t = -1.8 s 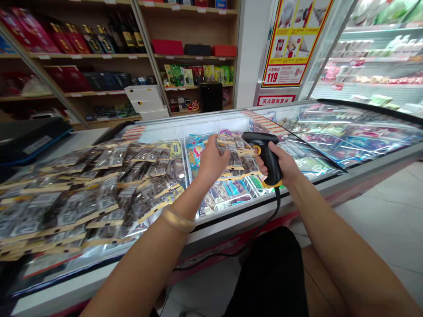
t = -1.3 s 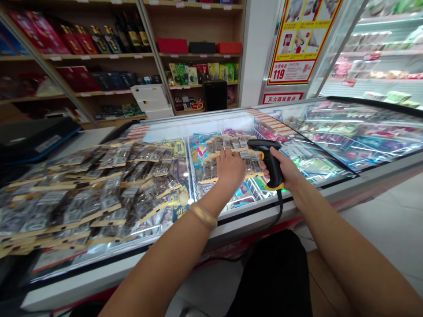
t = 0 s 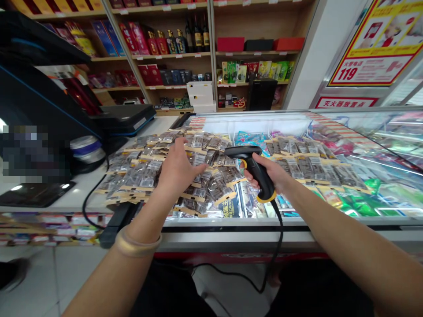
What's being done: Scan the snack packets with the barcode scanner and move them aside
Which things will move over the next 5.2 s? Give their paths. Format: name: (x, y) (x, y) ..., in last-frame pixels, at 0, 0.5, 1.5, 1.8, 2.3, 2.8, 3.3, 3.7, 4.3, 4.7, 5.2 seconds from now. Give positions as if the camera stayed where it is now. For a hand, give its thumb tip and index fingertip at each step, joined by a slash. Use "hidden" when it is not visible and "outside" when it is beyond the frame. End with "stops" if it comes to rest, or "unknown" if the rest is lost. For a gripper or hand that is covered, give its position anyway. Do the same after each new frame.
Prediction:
black and yellow barcode scanner: (256, 169) (262, 161) (258, 167) (257, 168) (280, 159) (392, 167) (386, 172) (335, 176) (262, 217) stops
clear snack packet with tan ends: (196, 157) (210, 147) (212, 144) (213, 142) (213, 131) (326, 149) (321, 153) hidden hidden hidden hidden
left hand: (205, 165)/(188, 142) (217, 141)/(209, 136) (216, 141)/(213, 132) (217, 142)/(213, 133) (218, 133)/(207, 119) (337, 161)/(326, 146) (334, 170)/(325, 155) (236, 167)/(236, 155) (205, 186)/(192, 176) (210, 186)/(192, 177) (212, 189)/(198, 179)
right hand: (249, 153)/(244, 166) (257, 144)/(249, 158) (254, 155)/(247, 166) (253, 155)/(247, 169) (278, 140)/(265, 155) (404, 149)/(373, 160) (395, 154)/(372, 166) (346, 160)/(317, 169) (261, 206)/(247, 209) stops

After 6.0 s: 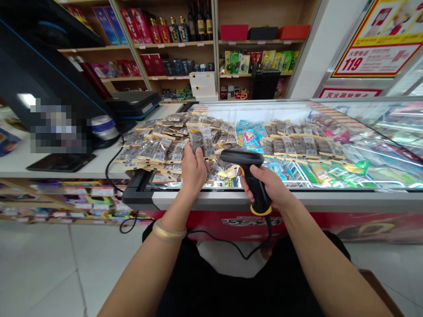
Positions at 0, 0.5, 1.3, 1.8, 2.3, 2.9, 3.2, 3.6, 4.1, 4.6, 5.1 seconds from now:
black and yellow barcode scanner: (252, 177) (252, 176) (345, 154) (335, 153) (262, 172) (262, 174) (261, 174) (258, 176) (257, 177) (255, 179) (305, 163)
clear snack packet with tan ends: (200, 139) (201, 140) (289, 140) hidden hidden hidden hidden hidden hidden hidden hidden
clear snack packet with tan ends: hidden hidden hidden hidden (204, 166) (194, 162) (203, 152) (208, 150) (208, 153) (207, 152) (249, 134)
left hand: (201, 144)/(200, 149) (201, 147)/(197, 141) (297, 144)/(286, 129) (261, 144)/(262, 130) (215, 172)/(208, 162) (199, 167)/(184, 151) (207, 162)/(199, 145) (220, 162)/(204, 142) (218, 165)/(205, 142) (217, 166)/(205, 142) (258, 149)/(243, 124)
right hand: (249, 166)/(242, 176) (251, 164)/(242, 175) (357, 133)/(336, 148) (344, 136)/(321, 149) (260, 157)/(251, 168) (260, 160)/(251, 171) (261, 162)/(250, 172) (257, 167)/(249, 176) (254, 169)/(248, 178) (253, 171)/(246, 181) (316, 150)/(288, 159)

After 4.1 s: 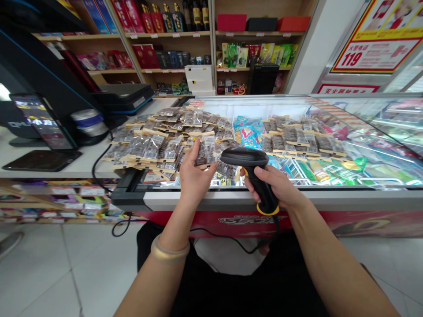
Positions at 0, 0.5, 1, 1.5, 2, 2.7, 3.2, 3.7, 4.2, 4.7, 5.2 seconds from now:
black and yellow barcode scanner: (256, 176) (254, 178) (307, 161) (366, 152) (338, 153) (275, 167) (270, 171) (264, 177) (263, 178) (293, 165) (376, 146)
clear snack packet with tan ends: (204, 150) (202, 149) (247, 130) (298, 133) hidden hidden hidden hidden hidden hidden hidden
clear snack packet with tan ends: (220, 157) (220, 157) (220, 157) (220, 157) (219, 157) (218, 156) (207, 152) (204, 154) (205, 154) (249, 135) (314, 116)
left hand: (215, 163)/(200, 139) (213, 164)/(200, 138) (257, 146)/(241, 119) (322, 147)/(307, 131) (261, 144)/(254, 126) (223, 165)/(206, 143) (213, 155)/(199, 151) (208, 149)/(203, 149) (207, 149)/(202, 149) (234, 133)/(225, 138) (306, 123)/(297, 122)
right hand: (253, 168)/(246, 177) (251, 170)/(244, 180) (320, 147)/(289, 156) (385, 132)/(352, 146) (356, 134)/(322, 147) (280, 150)/(261, 161) (274, 158)/(256, 168) (262, 169)/(254, 179) (261, 170)/(252, 180) (299, 151)/(274, 163) (391, 124)/(357, 140)

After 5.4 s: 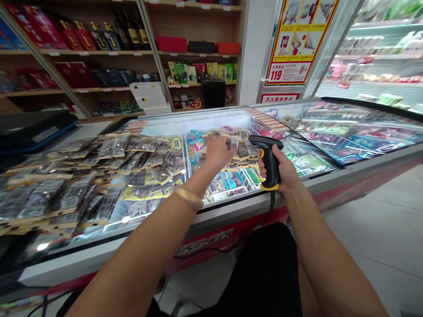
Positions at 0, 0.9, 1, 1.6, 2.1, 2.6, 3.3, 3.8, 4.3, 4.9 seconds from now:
black and yellow barcode scanner: (269, 158) (197, 189) (197, 189) (190, 198) (183, 208) (182, 208) (295, 171) (293, 163) (240, 174) (194, 190)
clear snack packet with tan ends: hidden (150, 188) (149, 186) (143, 184) (138, 185) (134, 184) (237, 133) (250, 143) hidden hidden
left hand: (235, 149)/(229, 144) (153, 193)/(159, 192) (153, 192)/(152, 188) (135, 186)/(132, 184) (128, 185)/(122, 183) (128, 185)/(121, 183) (239, 137)/(237, 126) (260, 150)/(255, 140) (164, 172)/(167, 161) (153, 181)/(156, 170)
right hand: (271, 141)/(261, 155) (190, 170)/(187, 185) (192, 169)/(187, 185) (182, 183)/(184, 197) (172, 200)/(180, 209) (170, 200)/(178, 208) (304, 156)/(282, 164) (298, 145)/(283, 158) (240, 157)/(229, 169) (189, 170)/(185, 186)

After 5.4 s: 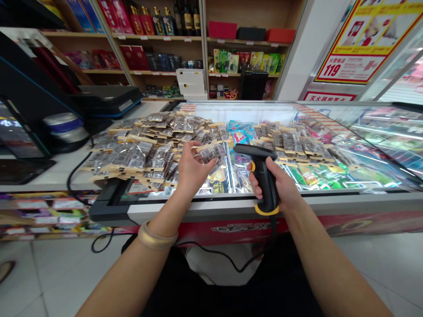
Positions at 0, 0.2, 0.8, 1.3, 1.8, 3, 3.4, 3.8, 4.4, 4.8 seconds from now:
black and yellow barcode scanner: (263, 174) (256, 180) (257, 181) (257, 179) (344, 162) (334, 157) (261, 168) (264, 168) (268, 167) (274, 178)
clear snack packet with tan ends: (211, 151) (214, 157) (214, 158) (213, 156) (266, 127) hidden hidden hidden hidden hidden
clear snack packet with tan ends: hidden hidden hidden hidden hidden hidden (139, 153) (137, 153) (190, 136) (221, 142)
left hand: (216, 160)/(205, 149) (219, 163)/(214, 155) (219, 166)/(209, 150) (220, 164)/(211, 153) (276, 129)/(261, 118) (246, 140)/(247, 133) (152, 154)/(139, 139) (148, 159)/(127, 143) (185, 140)/(179, 139) (219, 146)/(221, 144)
right hand: (264, 156)/(250, 170) (258, 166)/(245, 179) (257, 171)/(245, 182) (259, 169)/(244, 179) (365, 147)/(326, 155) (350, 141)/(318, 152) (266, 151)/(251, 162) (268, 151)/(252, 163) (273, 151)/(257, 163) (273, 161)/(261, 176)

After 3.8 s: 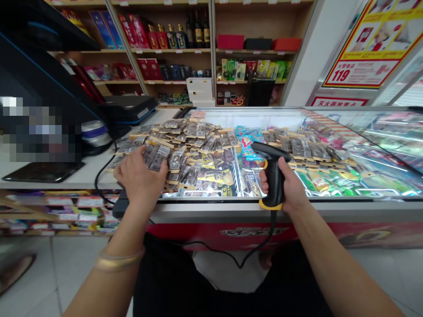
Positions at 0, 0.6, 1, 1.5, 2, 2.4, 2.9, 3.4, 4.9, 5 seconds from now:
black and yellow barcode scanner: (274, 172) (279, 171) (284, 182) (286, 181) (360, 161) (365, 160) (334, 156) (266, 169) (269, 170) (269, 171)
clear snack packet with tan ends: (155, 156) (204, 141) (231, 147) (233, 148) (294, 125) (303, 135) hidden hidden hidden hidden
left hand: (164, 162)/(148, 147) (199, 145)/(194, 143) (230, 151)/(232, 148) (230, 152)/(231, 149) (289, 126)/(289, 117) (314, 150)/(309, 136) (258, 142)/(257, 132) (189, 163)/(179, 148) (221, 135)/(228, 144) (226, 142)/(229, 148)
right hand: (278, 156)/(262, 167) (284, 155)/(267, 167) (284, 165)/(271, 180) (284, 164)/(271, 180) (376, 141)/(341, 155) (376, 140)/(353, 153) (348, 135)/(319, 150) (265, 150)/(258, 164) (274, 153)/(258, 163) (274, 154)/(260, 166)

